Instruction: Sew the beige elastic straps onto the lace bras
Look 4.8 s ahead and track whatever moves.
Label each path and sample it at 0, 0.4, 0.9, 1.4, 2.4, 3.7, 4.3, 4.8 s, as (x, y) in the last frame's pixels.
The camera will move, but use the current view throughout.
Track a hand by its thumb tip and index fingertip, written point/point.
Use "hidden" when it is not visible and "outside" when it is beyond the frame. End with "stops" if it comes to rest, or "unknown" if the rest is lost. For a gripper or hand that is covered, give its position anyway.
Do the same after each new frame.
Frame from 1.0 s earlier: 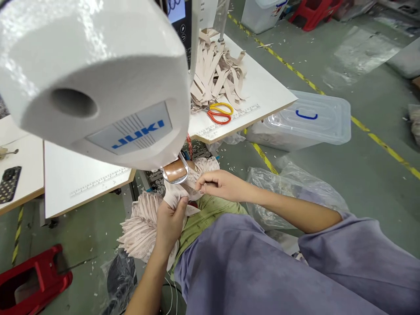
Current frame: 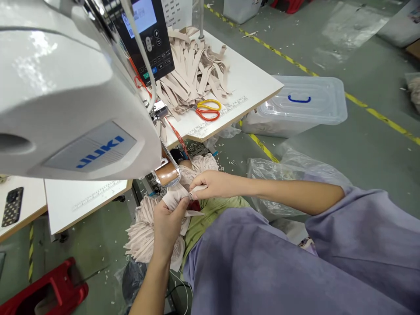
beige lace bra with straps: (182, 192) (177, 191) (167, 211) (170, 186) (169, 184) (180, 183) (180, 178) (180, 178)
left hand: (229, 196)/(231, 198) (226, 189)/(223, 186) (176, 243)/(179, 195) (211, 196)/(210, 178) (216, 192)/(209, 171) (214, 185)/(202, 167) (216, 184)/(203, 166) (216, 187)/(199, 169)
right hand: (233, 195)/(232, 196) (229, 192)/(229, 193) (215, 193)/(214, 194) (212, 172)/(218, 173) (218, 168)/(209, 170) unknown

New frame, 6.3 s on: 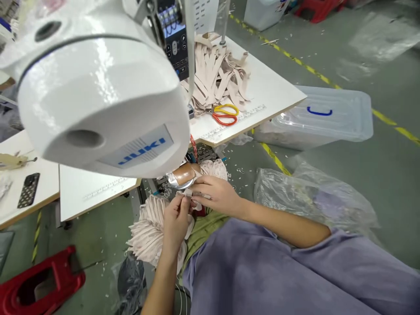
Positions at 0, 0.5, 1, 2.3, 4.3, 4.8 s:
beige lace bra with straps: (194, 191) (204, 183) (189, 207) (185, 209) (191, 185) (198, 183)
red and yellow scissors: (220, 114) (220, 114) (235, 157) (206, 214) (222, 108) (222, 108)
left hand: (228, 194)/(233, 204) (226, 192)/(227, 206) (219, 195)/(223, 200) (218, 197)/(221, 207) (236, 198)/(226, 176) (227, 191)/(219, 172)
right hand: (234, 195)/(229, 189) (255, 145)/(246, 145) (273, 154)/(270, 146) (249, 209)/(241, 199) (224, 155)/(222, 155) unknown

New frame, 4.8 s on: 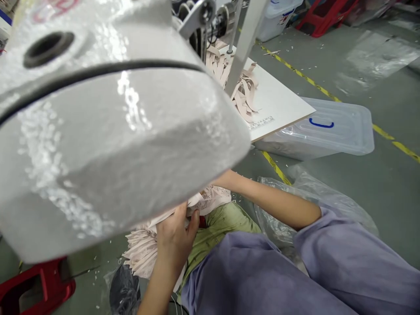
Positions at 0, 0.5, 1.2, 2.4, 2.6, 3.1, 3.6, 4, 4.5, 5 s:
beige lace bra with straps: (202, 199) (205, 196) (206, 188) (256, 212) (285, 224) (256, 249) (229, 251) (224, 249) (231, 263) (217, 198)
left hand: (234, 209)/(226, 188) (234, 208)/(226, 186) (232, 208)/(225, 189) (283, 237)/(261, 212) (273, 249)/(269, 222) (254, 244)/(261, 254) (241, 224)/(235, 228) (242, 221)/(234, 224) unknown

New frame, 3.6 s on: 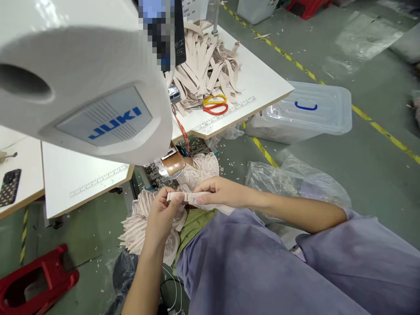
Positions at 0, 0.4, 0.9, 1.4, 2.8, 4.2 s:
beige lace bra with straps: (194, 191) (190, 191) (191, 194) (203, 176) (196, 167) hidden
beige lace bra with straps: hidden hidden (156, 236) (156, 236) (176, 235) (191, 182)
right hand: (235, 200)/(233, 203) (233, 200)/(230, 202) (248, 187)/(244, 196) (296, 124)/(296, 128) (231, 259)/(236, 244) (224, 149)/(227, 148)

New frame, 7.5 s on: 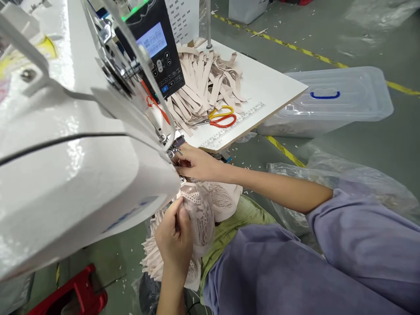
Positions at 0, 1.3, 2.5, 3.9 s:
left hand: (222, 209)/(221, 198) (220, 204)/(221, 196) (212, 201)/(211, 199) (210, 221)/(210, 221)
right hand: (216, 169)/(215, 168) (217, 167)/(215, 166) (217, 166)/(216, 165) (339, 103)/(349, 115)

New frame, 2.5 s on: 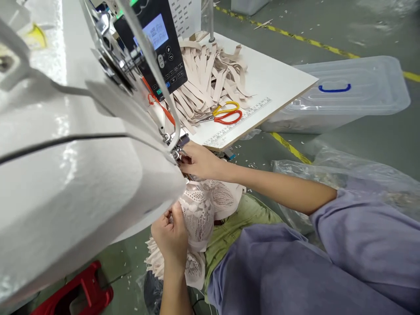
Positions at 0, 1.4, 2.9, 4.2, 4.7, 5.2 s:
beige lace bra with straps: (205, 207) (216, 211) (217, 246) (215, 235) (215, 239) (215, 239)
left hand: (216, 201)/(214, 199) (214, 221)/(213, 220) (244, 234)/(247, 225) (240, 228)/(244, 228) (245, 232)/(246, 228) (246, 231)/(249, 230)
right hand: (220, 165)/(219, 164) (351, 97)/(361, 110) (261, 234)/(258, 231) (251, 240)/(246, 240) (249, 215)/(248, 217) (256, 225)/(251, 229)

